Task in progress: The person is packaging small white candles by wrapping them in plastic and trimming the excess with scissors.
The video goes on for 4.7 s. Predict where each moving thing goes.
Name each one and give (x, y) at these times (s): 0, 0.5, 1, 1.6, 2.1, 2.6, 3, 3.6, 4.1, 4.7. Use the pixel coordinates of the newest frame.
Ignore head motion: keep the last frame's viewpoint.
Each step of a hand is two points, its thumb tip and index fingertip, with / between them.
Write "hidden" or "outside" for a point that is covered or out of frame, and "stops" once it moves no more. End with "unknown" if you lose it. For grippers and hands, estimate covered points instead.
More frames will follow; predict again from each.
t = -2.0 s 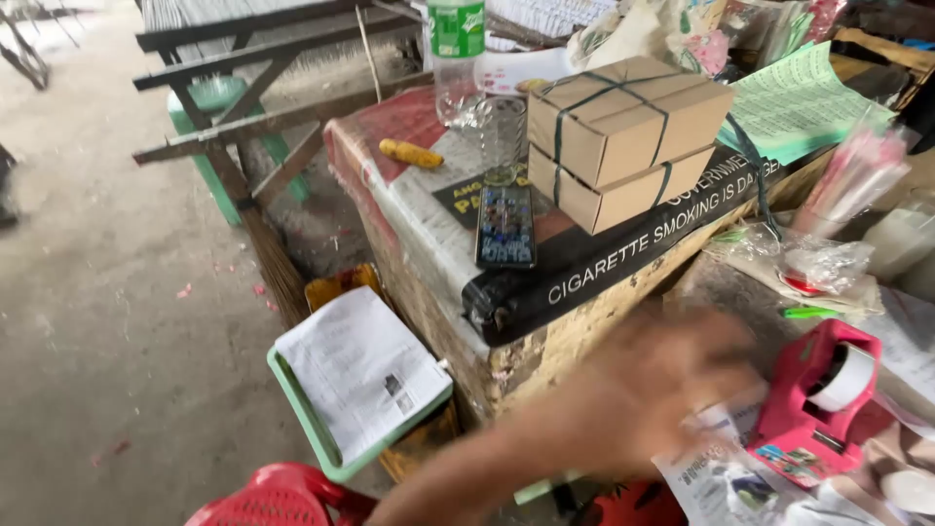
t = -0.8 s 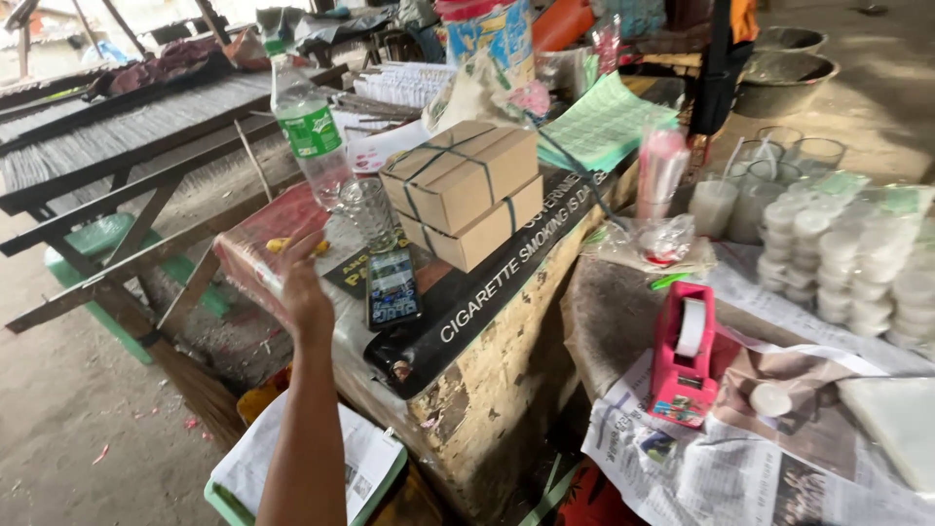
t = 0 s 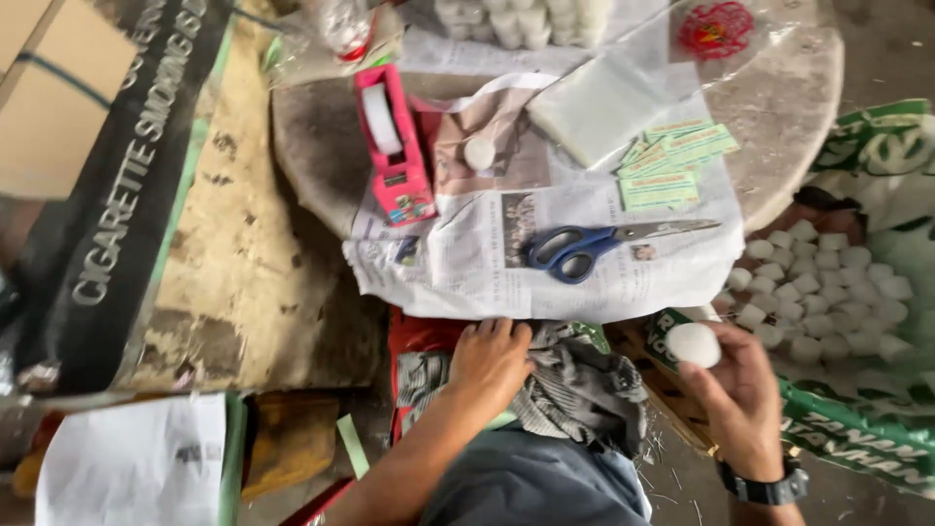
gray striped cloth: (562, 387) (570, 352) (556, 376) (548, 357) (549, 369) (542, 367) (541, 364) (551, 370) (545, 369) (551, 359)
small white candle: (692, 345) (662, 347) (631, 349) (615, 373) (611, 379) (621, 377) (614, 361) hidden hidden (604, 343)
left hand: (537, 368)/(520, 339) (596, 353)/(599, 342) (541, 389)/(510, 386) (598, 353)/(585, 346) (601, 377)/(579, 356) (596, 384)/(599, 376) (603, 362)/(599, 359) (600, 335)/(601, 331) (601, 350)/(604, 330) (570, 331)/(594, 287)
right hand: (687, 368)/(709, 332) (594, 378)/(605, 339) (631, 373)/(640, 337) (612, 390)/(615, 350) (611, 399)/(604, 361) (630, 392)/(621, 356) (614, 376)/(597, 345) (618, 364)/(614, 355) (606, 369)/(611, 305) (601, 358)/(606, 332)

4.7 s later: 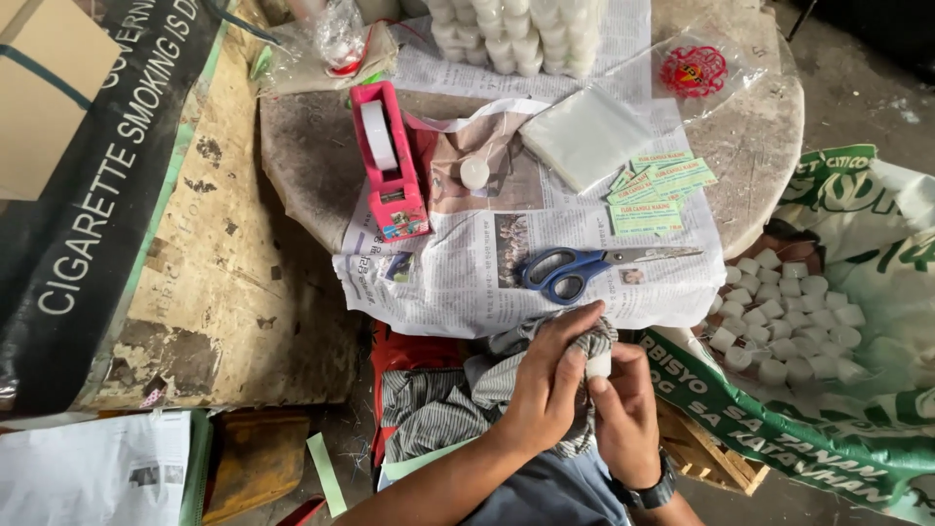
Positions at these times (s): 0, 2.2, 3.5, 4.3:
blue-handled scissors: (596, 263) (596, 263) (561, 250) (581, 379)
gray striped cloth: (533, 377) (514, 387) stops
small white candle: (598, 364) (501, 170) stops
left hand: (578, 353)/(599, 310) (575, 385)/(591, 273) (527, 270)/(537, 240) (573, 379)/(594, 383)
right hand: (598, 380)/(602, 354) (551, 512)/(512, 482) (730, 319)/(727, 309) (824, 338)/(834, 297)

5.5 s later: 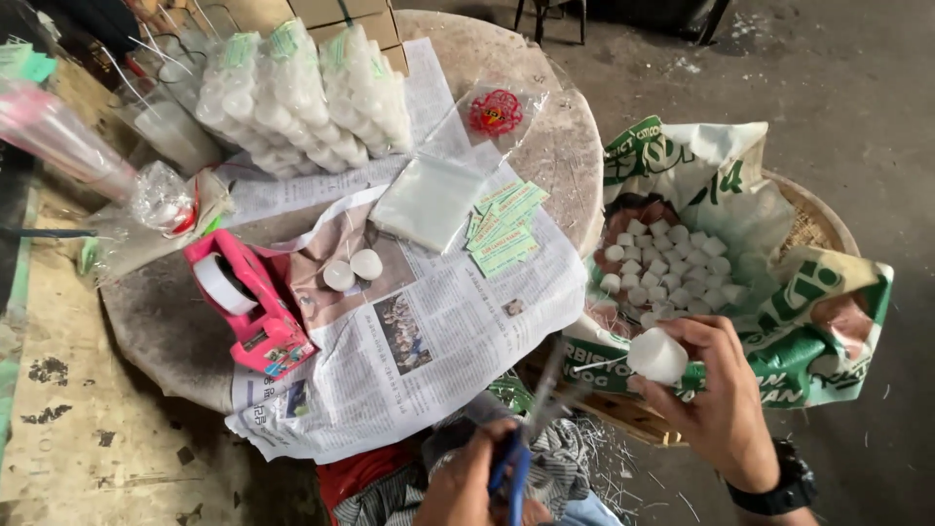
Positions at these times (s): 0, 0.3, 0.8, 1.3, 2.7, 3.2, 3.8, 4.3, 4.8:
blue-handled scissors: (524, 435) (534, 441) (548, 416) (543, 418) (536, 427) (537, 421) stops
small white candle: (657, 357) (647, 345) (607, 378) (593, 376) (588, 359) (586, 354) (590, 350) (600, 345) (591, 351)
left hand: (546, 501)/(514, 428) (543, 497)/(524, 435) (571, 487)/(537, 420) (559, 471)/(537, 434) (539, 466)/(516, 441) (538, 464)/(512, 434) (546, 462)/(520, 428) stops
right hand: (635, 383)/(666, 326) (625, 370)/(676, 324) (590, 394)/(624, 351) (581, 398)/(605, 351) (589, 385)/(592, 341) (600, 369)/(590, 331) (600, 371)/(604, 334) (604, 369)/(613, 328) (603, 372)/(610, 340)

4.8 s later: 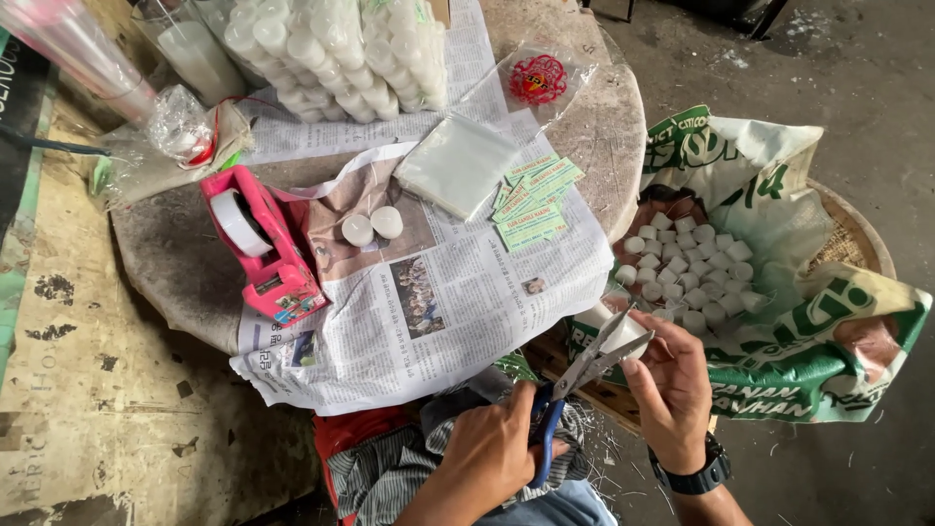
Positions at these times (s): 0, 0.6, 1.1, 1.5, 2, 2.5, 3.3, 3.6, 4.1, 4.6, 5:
blue-handled scissors: (561, 397) (562, 399) (520, 274) (513, 260) stops
gray striped cloth: (446, 435) (446, 435) (446, 435) (446, 435) (525, 422) (529, 408) (535, 413) (533, 418) (542, 402) (533, 400) (537, 391)
small white candle: (625, 338) (631, 339) (638, 335) (621, 346) (564, 392) (581, 382) (596, 403) (602, 411) (593, 395) (583, 379) (577, 369)
left hand: (562, 444)/(535, 405) (561, 445)/(536, 408) (494, 317)/(499, 277) (544, 340)/(529, 335) (548, 389)/(541, 371) (533, 390)/(544, 365) (557, 415)/(592, 402) (566, 418)/(584, 392) (582, 397)/(600, 380) (550, 377)/(561, 350) (550, 374)/(553, 342)
right hand: (634, 361)/(647, 329) (630, 360)/(651, 345) (649, 354)/(654, 319) (643, 362)/(624, 335) (567, 409)/(579, 375) (591, 408)/(589, 366) (596, 405)/(599, 375) (617, 399)/(579, 366) (606, 384)/(586, 348) (605, 384)/(590, 356) (590, 392)/(587, 360)

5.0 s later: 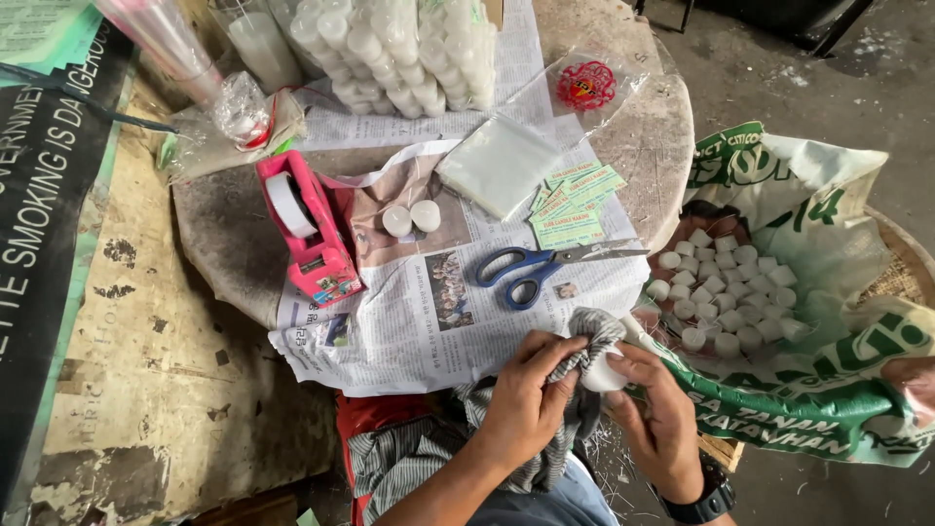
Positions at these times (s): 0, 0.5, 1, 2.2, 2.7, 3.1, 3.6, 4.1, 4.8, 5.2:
blue-handled scissors: (548, 260) (548, 260) (548, 260) (548, 260) (548, 260) (548, 260) (542, 269) (549, 285) (623, 385) (621, 405)
gray striped cloth: (562, 387) (559, 388) (557, 390) (502, 434) (507, 424) (549, 405) (516, 395) stops
small white candle: (603, 371) (599, 383) (620, 370) (445, 205) (452, 207) stops
small white candle: hidden hidden hidden hidden hidden hidden hidden hidden (777, 304) (767, 345)
left hand: (576, 372)/(582, 340) (586, 357)/(580, 347) (594, 381)/(589, 360) (533, 442)/(547, 435) (498, 366)/(500, 372) (520, 306)/(517, 288) (513, 284)/(543, 249) (540, 303)/(553, 266) (627, 436)/(638, 387) (629, 467)/(632, 400)
right hand: (615, 393)/(614, 362) (603, 409)/(606, 368) (627, 391)/(613, 352) (445, 226)/(438, 187) (519, 448)/(509, 399) (657, 403)/(653, 370) (674, 281)/(674, 268) (661, 285)/(657, 274) (769, 320)/(791, 295) (778, 370)/(773, 333)

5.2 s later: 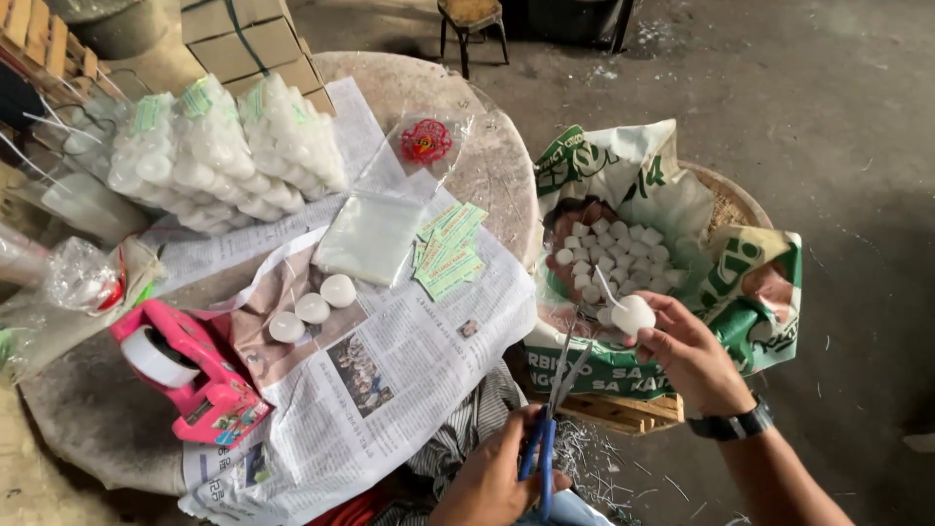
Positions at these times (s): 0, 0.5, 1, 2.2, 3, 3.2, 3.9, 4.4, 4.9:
blue-handled scissors: (549, 415) (558, 401) (558, 403) (550, 413) (547, 418) (548, 410) (555, 415) (555, 418) (459, 326)
small white candle: (633, 314) (587, 366) (583, 368) (592, 351) (593, 342) (582, 355) (595, 347) (599, 343) (584, 348)
left hand: (560, 475)/(545, 411) (574, 466)/(547, 398) (573, 457)/(551, 406) (535, 458)/(525, 425) (529, 464)/(522, 421) (531, 457)/(521, 414) (544, 462)/(527, 428) (546, 461)/(529, 430) (425, 367)/(432, 325)
right hand: (646, 333)/(634, 302) (590, 382)/(581, 355) (587, 378)/(581, 355) (596, 374)/(601, 342) (607, 358)/(598, 325) (589, 376)/(590, 338) (600, 369)/(611, 339) (596, 364)/(616, 339) (593, 370)/(599, 334)

